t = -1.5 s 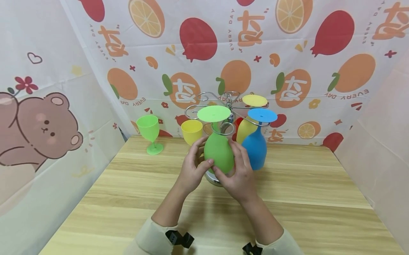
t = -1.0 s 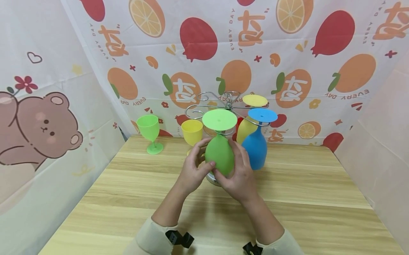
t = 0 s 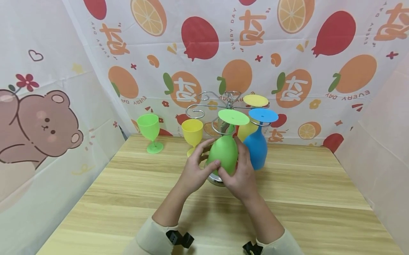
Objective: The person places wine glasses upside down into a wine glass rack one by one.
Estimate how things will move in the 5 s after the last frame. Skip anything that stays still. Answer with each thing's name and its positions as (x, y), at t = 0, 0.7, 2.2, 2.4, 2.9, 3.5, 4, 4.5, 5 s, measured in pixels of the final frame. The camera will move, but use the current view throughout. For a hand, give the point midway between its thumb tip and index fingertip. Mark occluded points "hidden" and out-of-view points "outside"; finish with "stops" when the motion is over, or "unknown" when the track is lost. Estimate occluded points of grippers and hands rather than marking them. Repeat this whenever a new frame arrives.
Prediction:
left hand: (207, 150) (207, 150) (208, 150) (208, 150) (207, 149) (199, 143) (199, 144) (204, 141) (208, 141)
right hand: (215, 152) (212, 153) (213, 151) (214, 150) (215, 149) (215, 149) (217, 148) (234, 146) (249, 137)

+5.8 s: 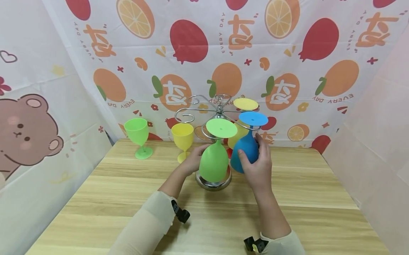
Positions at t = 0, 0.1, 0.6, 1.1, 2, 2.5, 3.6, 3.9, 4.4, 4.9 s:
green plastic wine glass: (215, 154) (215, 154) (215, 154) (215, 154) (217, 156) (222, 157) (228, 148) (231, 145) (237, 141) (238, 139)
blue plastic wine glass: (246, 147) (246, 146) (246, 146) (246, 146) (247, 146) (247, 144) (242, 137) (239, 131) (229, 126) (227, 124)
right hand: (238, 142) (237, 142) (237, 142) (237, 141) (238, 141) (240, 140) (247, 138) stops

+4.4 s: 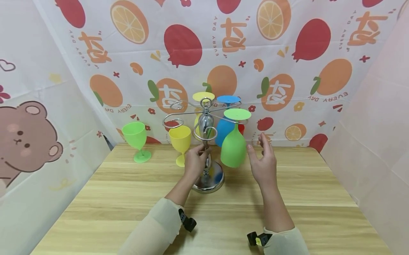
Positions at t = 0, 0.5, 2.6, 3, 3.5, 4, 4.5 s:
red plastic wine glass: (242, 128) (242, 128) hidden hidden (249, 144) (252, 146) (253, 146)

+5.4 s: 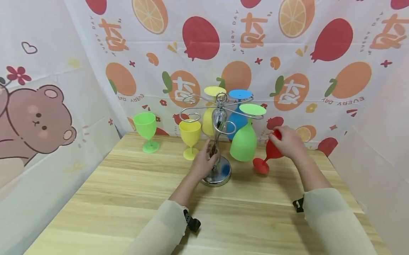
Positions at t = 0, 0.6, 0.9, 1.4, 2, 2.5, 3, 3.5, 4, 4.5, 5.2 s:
red plastic wine glass: (272, 151) (274, 159) (263, 154) (240, 150) (226, 152) (222, 151) (220, 152) (217, 150) (219, 150) (220, 150) (230, 146)
left hand: (204, 146) (195, 148) (201, 154) (216, 162) (214, 152) (209, 150) (206, 150) (201, 146) (202, 142) (203, 141) (211, 146)
right hand: (262, 132) (273, 136) (269, 135) (249, 137) (233, 142) (231, 142) (226, 148) (218, 154) (213, 155) (214, 154) (223, 148)

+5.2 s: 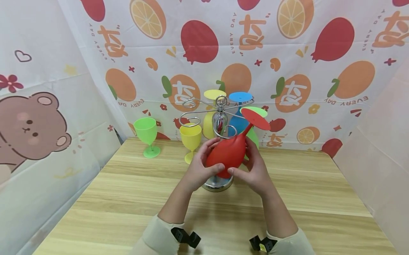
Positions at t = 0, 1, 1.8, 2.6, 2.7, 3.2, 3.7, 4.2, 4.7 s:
left hand: (212, 150) (210, 146) (205, 143) (205, 146) (205, 146) (206, 149) stops

